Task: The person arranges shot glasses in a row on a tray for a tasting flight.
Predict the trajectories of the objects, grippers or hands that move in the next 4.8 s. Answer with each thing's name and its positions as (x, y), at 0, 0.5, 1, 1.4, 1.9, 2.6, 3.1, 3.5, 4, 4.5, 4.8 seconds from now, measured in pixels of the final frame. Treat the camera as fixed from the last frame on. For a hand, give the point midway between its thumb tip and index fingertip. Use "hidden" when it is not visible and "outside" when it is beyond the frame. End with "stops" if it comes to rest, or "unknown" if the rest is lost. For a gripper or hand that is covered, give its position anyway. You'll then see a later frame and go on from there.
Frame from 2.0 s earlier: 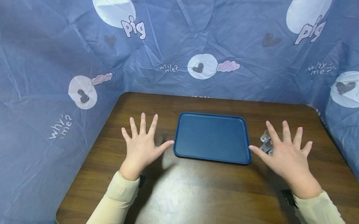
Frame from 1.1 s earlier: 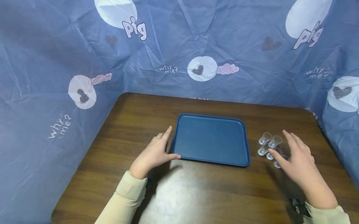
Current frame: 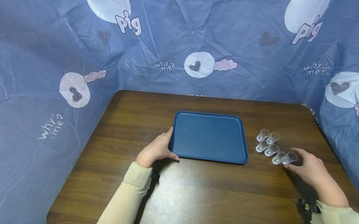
clear shot glass: (289, 158) (292, 158) (292, 158) (291, 158) (293, 155) (289, 143) (261, 136) (236, 133) (208, 131) (188, 127) (185, 126)
right hand: (280, 155) (279, 157) (279, 156) (278, 156) (285, 153) (279, 142) (252, 135) (228, 133) (202, 131) (184, 128) (182, 127)

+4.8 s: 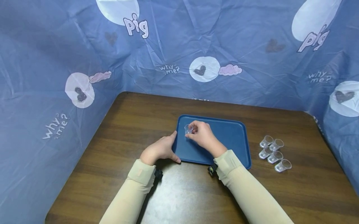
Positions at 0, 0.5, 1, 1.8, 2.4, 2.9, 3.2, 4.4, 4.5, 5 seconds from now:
right hand: (185, 131) (183, 131) (185, 130) (201, 128) (225, 130) (248, 135) (262, 140) (274, 162) stops

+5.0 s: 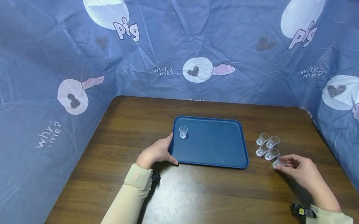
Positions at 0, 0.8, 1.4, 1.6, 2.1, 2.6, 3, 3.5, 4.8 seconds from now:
clear shot glass: (280, 162) (283, 160) (277, 154) (271, 152) (251, 145) (226, 141) (208, 138) (198, 134) (194, 133)
right hand: (271, 161) (274, 158) (268, 152) (263, 150) (243, 144) (220, 141) (203, 138) (193, 134) (191, 133)

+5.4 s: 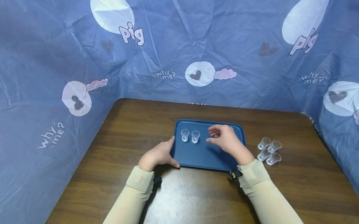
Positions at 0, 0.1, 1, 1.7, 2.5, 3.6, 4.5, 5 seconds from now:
clear shot glass: (274, 159) (274, 159) (274, 159) (274, 159) (274, 159) (274, 159) (282, 150) (267, 144)
right hand: (204, 133) (207, 133) (242, 137) (264, 145) (269, 153) (266, 158) (273, 150) (260, 144)

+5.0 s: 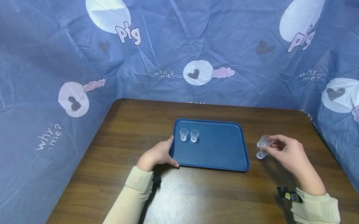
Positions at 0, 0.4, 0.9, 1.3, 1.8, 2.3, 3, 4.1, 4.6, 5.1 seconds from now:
clear shot glass: (265, 142) (253, 141) (238, 139) (228, 138) (218, 137) (210, 137) (205, 137) stops
right hand: (259, 142) (245, 142) (232, 140) (223, 140) (213, 138) (205, 137) (201, 137) (204, 137) (213, 135) (226, 134)

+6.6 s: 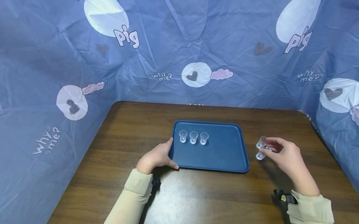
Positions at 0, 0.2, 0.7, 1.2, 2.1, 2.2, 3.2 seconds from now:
clear shot glass: (261, 155) (261, 155) (261, 155) (263, 154) (262, 155) (262, 154) (241, 148)
right hand: (256, 143) (258, 146) (258, 149) (257, 153) (255, 154) (255, 153) (235, 147)

